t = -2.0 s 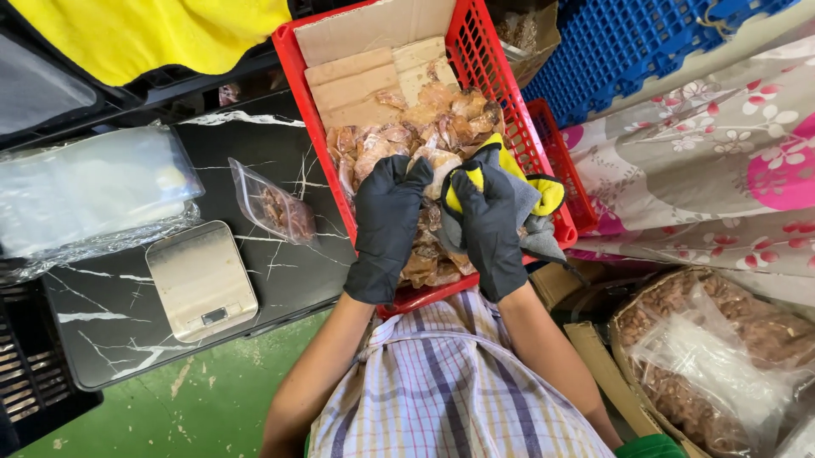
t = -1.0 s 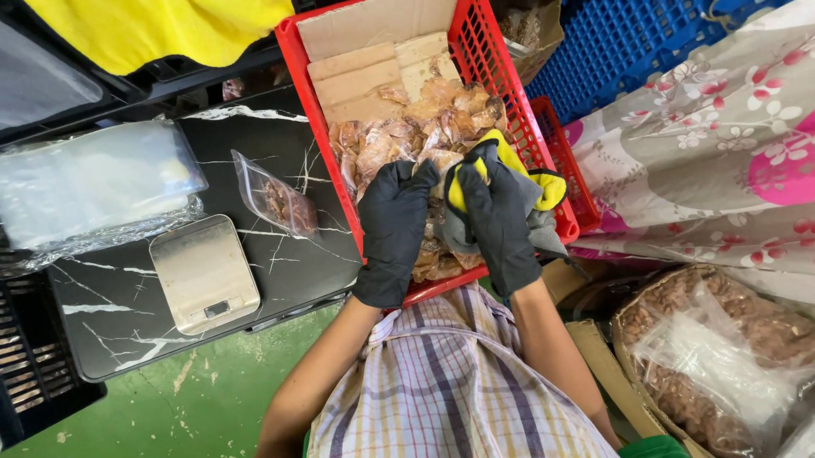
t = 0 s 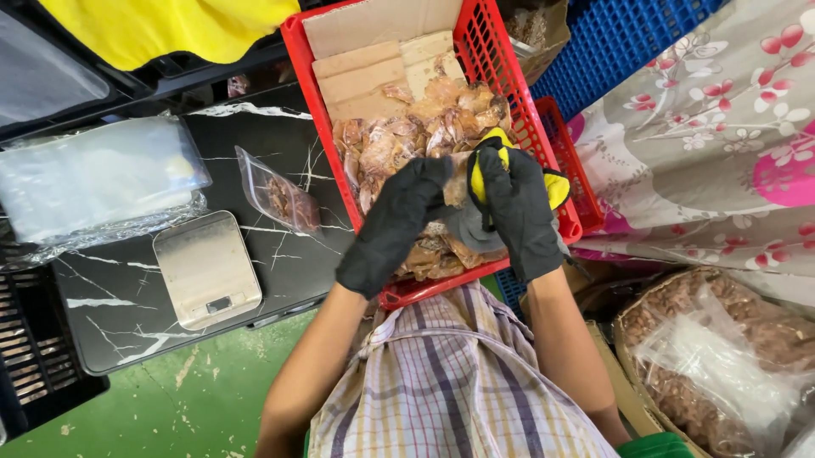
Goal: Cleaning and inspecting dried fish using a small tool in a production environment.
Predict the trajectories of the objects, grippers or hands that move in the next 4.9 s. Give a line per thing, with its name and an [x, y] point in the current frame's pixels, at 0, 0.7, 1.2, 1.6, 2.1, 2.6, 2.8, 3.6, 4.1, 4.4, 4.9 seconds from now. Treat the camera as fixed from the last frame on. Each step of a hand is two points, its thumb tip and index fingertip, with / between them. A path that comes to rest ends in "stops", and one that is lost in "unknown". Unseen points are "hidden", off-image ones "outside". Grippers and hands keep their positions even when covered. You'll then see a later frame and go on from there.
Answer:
yellow and grey cloth: [507, 191] [500, 196] [508, 197] [498, 200] [517, 189] [518, 202] [512, 220] [601, 161] [548, 176] [484, 192] [492, 176]
pale dried fish piece: [456, 178] [442, 177] [441, 189] [399, 147] [437, 172] [476, 159] [606, 122] hidden hidden hidden hidden
pinkish dried fish piece: hidden hidden hidden hidden hidden hidden hidden [463, 153] [404, 106] [455, 134] [377, 152]
left hand: [441, 167]/[452, 166] [428, 170]/[420, 161] [433, 181]/[432, 171] [406, 159]/[393, 156] [449, 178]/[444, 171] [487, 172]/[469, 173] [589, 149]/[579, 112] [462, 142]/[454, 139] [394, 98]/[393, 111] [434, 137]/[430, 132] [409, 125]/[416, 135]
right hand: [478, 151]/[471, 172] [458, 156]/[464, 153] [462, 142]/[458, 154] [502, 167]/[495, 161] [455, 154]/[468, 147] [495, 177]/[500, 165] [531, 186]/[530, 174] [681, 176]/[635, 151] [637, 149]/[559, 127] [546, 138]/[499, 122] [534, 149]/[513, 143]

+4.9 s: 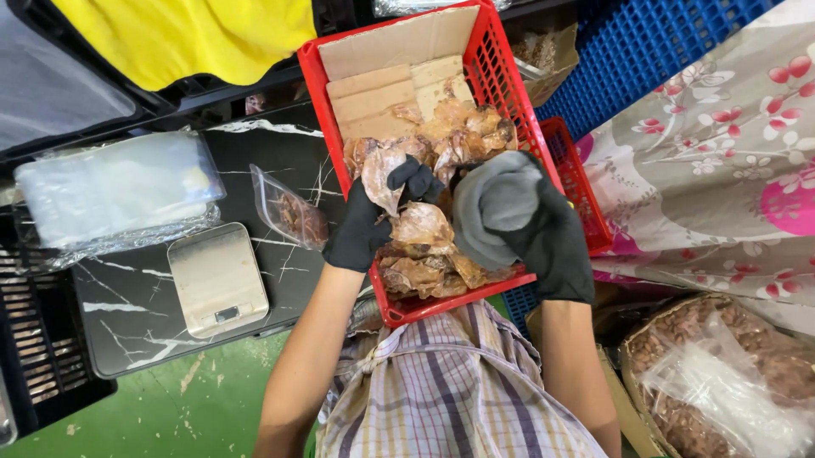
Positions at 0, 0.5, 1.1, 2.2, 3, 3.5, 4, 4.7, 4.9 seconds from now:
yellow and grey cloth: [494, 204] [507, 203] [517, 206] [518, 199] [522, 207] [522, 204] [519, 210] [522, 214] [502, 224]
pinkish dried fish piece: [383, 177] hidden hidden [452, 171] hidden hidden hidden hidden hidden
pale dried fish piece: [422, 225] [422, 225] [422, 225] [422, 225] [477, 252] [454, 200] [449, 195] [460, 205] [479, 206]
left hand: [415, 152]/[422, 162] [441, 175]/[445, 164] [445, 184]/[448, 180] [453, 158]/[454, 155] [484, 256]/[467, 237] [441, 186]/[441, 182] [445, 196]/[442, 191] [432, 195]/[437, 181] [459, 191]/[463, 157]
right hand: [535, 179]/[516, 172] [432, 230]/[432, 213] [440, 202]/[444, 191] [569, 174]/[580, 168] [595, 201]/[581, 183] [489, 203]/[499, 192] [462, 171]/[461, 171] [470, 172]/[473, 181] [499, 173]/[494, 174]

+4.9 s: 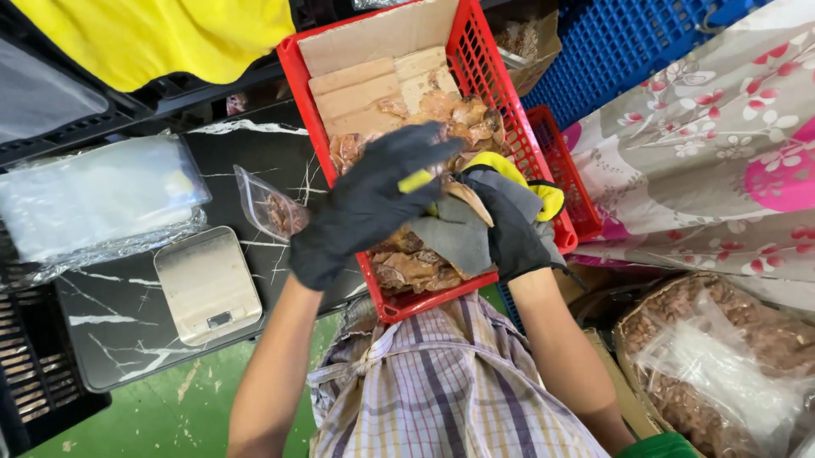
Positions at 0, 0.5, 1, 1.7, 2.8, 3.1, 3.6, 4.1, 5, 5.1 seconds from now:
yellow and grey cloth: [490, 214] [484, 208] [501, 210] [565, 169] [482, 198] [477, 199] [500, 195] [516, 191] [507, 194] [495, 195]
pale dried fish piece: [466, 197] [441, 184] [563, 117] hidden hidden hidden hidden hidden hidden hidden
brown dried fish piece: hidden hidden hidden hidden [426, 207] [423, 210] [448, 186] [447, 180] [438, 189] [432, 186]
left hand: [445, 183]/[447, 148] [438, 163]/[432, 164] [562, 94]/[550, 93] [424, 278]/[428, 258] [412, 212]/[412, 187] [410, 213]/[409, 188] [433, 189]/[427, 187] [470, 178]/[458, 158] [434, 177]/[428, 169] [428, 169]/[423, 165]
right hand: [484, 163]/[480, 165] [480, 191]/[489, 192] [564, 191]/[548, 188] [682, 167]/[657, 137] [489, 161]/[478, 158] [487, 191]/[487, 176] [464, 212]/[477, 210] [472, 181]/[477, 179] [457, 167]/[450, 169] [468, 159]/[462, 156]

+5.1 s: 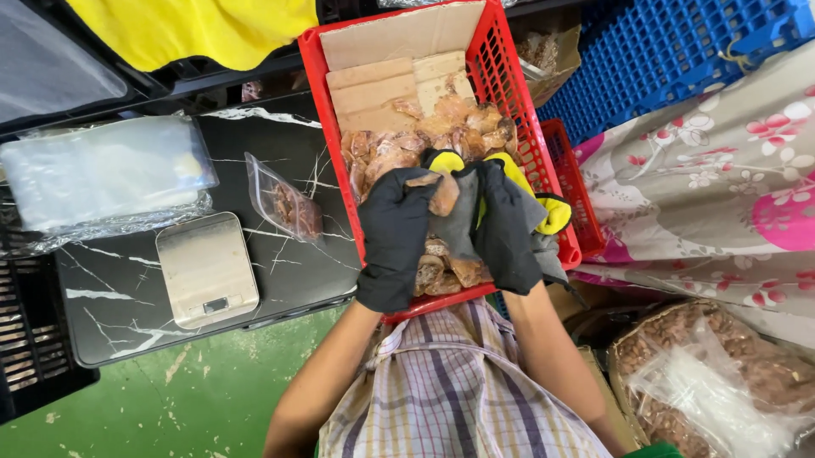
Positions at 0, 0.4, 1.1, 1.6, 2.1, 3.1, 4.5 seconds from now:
yellow and grey cloth: [503, 206] [516, 203] [503, 202] [523, 203] [522, 204] [512, 195] [501, 202]
brown dried fish piece: [441, 192] [440, 187] [451, 187] [437, 180] [447, 191] [447, 194] [474, 195]
left hand: [439, 175]/[434, 170] [436, 177]/[435, 177] [454, 173]/[446, 156] [460, 175]/[449, 164] [461, 173]/[459, 161] [452, 186]/[466, 163] [475, 225]/[447, 174]
right hand: [480, 168]/[473, 164] [462, 178]/[463, 169] [471, 192]/[473, 175] [474, 166]/[468, 169] [467, 140]/[472, 136] [484, 151]/[501, 148] [510, 150]/[525, 146]

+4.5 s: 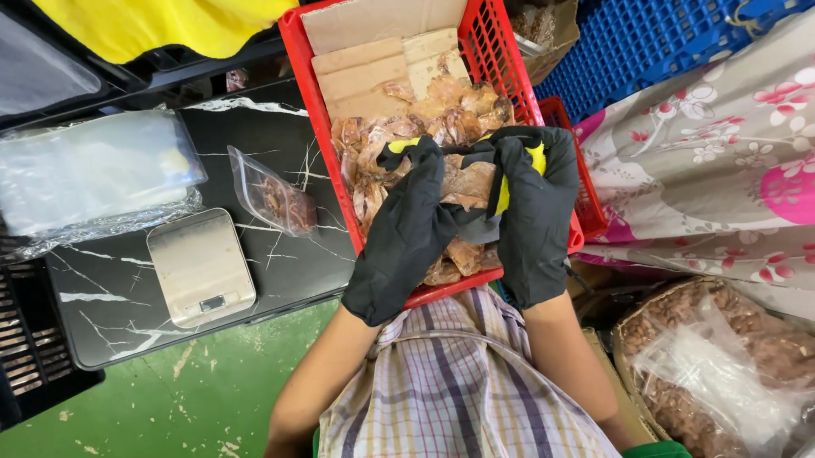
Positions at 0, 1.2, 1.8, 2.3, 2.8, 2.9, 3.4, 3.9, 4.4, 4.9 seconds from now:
yellow and grey cloth: [494, 188] [483, 200] [492, 197] [491, 196] [491, 194] [490, 193] [490, 166] [498, 197] [504, 214] [516, 180]
brown dried fish piece: [466, 182] [475, 179] [488, 175] [469, 186] [466, 184] [465, 185] [455, 185] [476, 211] [552, 163] hidden
left hand: [468, 214]/[436, 161] [401, 155]/[437, 129] [489, 172]/[463, 151] [481, 180]/[468, 154] [474, 179]/[463, 147] [476, 177]/[467, 151] [485, 183]/[463, 170] [491, 199]/[489, 190] [597, 142]/[579, 145] [458, 169]/[433, 170]
right hand: [502, 133]/[517, 128] [501, 166]/[518, 159] [518, 170]/[525, 160] [500, 166]/[511, 159] [497, 168]/[510, 154] [499, 168]/[516, 159] [500, 178]/[524, 179] [493, 172]/[506, 172] [550, 187]/[548, 178] [626, 149]/[601, 143]

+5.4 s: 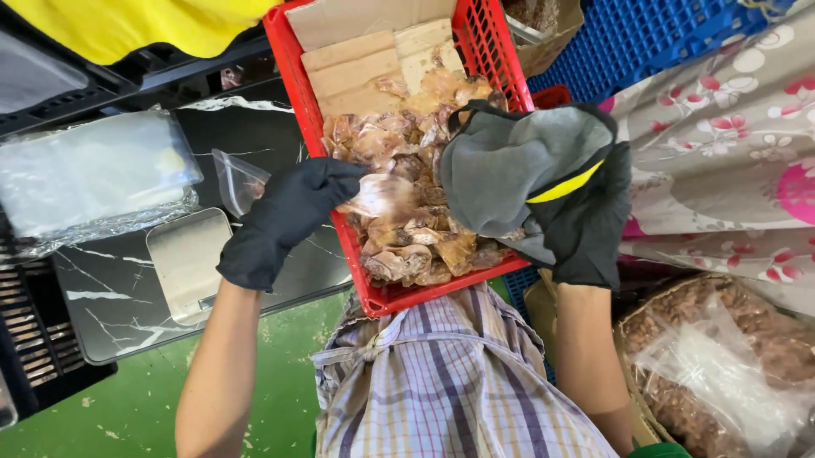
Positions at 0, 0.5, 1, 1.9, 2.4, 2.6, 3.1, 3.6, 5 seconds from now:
yellow and grey cloth: [516, 168] [498, 188] [499, 191] [496, 186] [509, 186] [474, 177] [484, 175] [500, 186] [493, 211]
whitish pink dried fish piece: [379, 197] [399, 178] [418, 159] [407, 153] [421, 173] [422, 170] [425, 177] [411, 137] [446, 194]
left hand: [361, 184]/[365, 170] [417, 191]/[423, 174] [395, 179]/[398, 164] [392, 176]/[398, 157] [403, 185]/[398, 160] [387, 189]/[384, 163] [388, 190]/[382, 158] [392, 160]/[394, 137] [371, 197]/[402, 170]
right hand: [625, 140]/[589, 117] [493, 152]/[487, 139] [412, 176]/[418, 165] [408, 160]/[414, 159] [439, 118]/[442, 118] [491, 110]/[483, 116] [522, 126]/[514, 122] [410, 162]/[409, 154] [477, 157]/[483, 147]

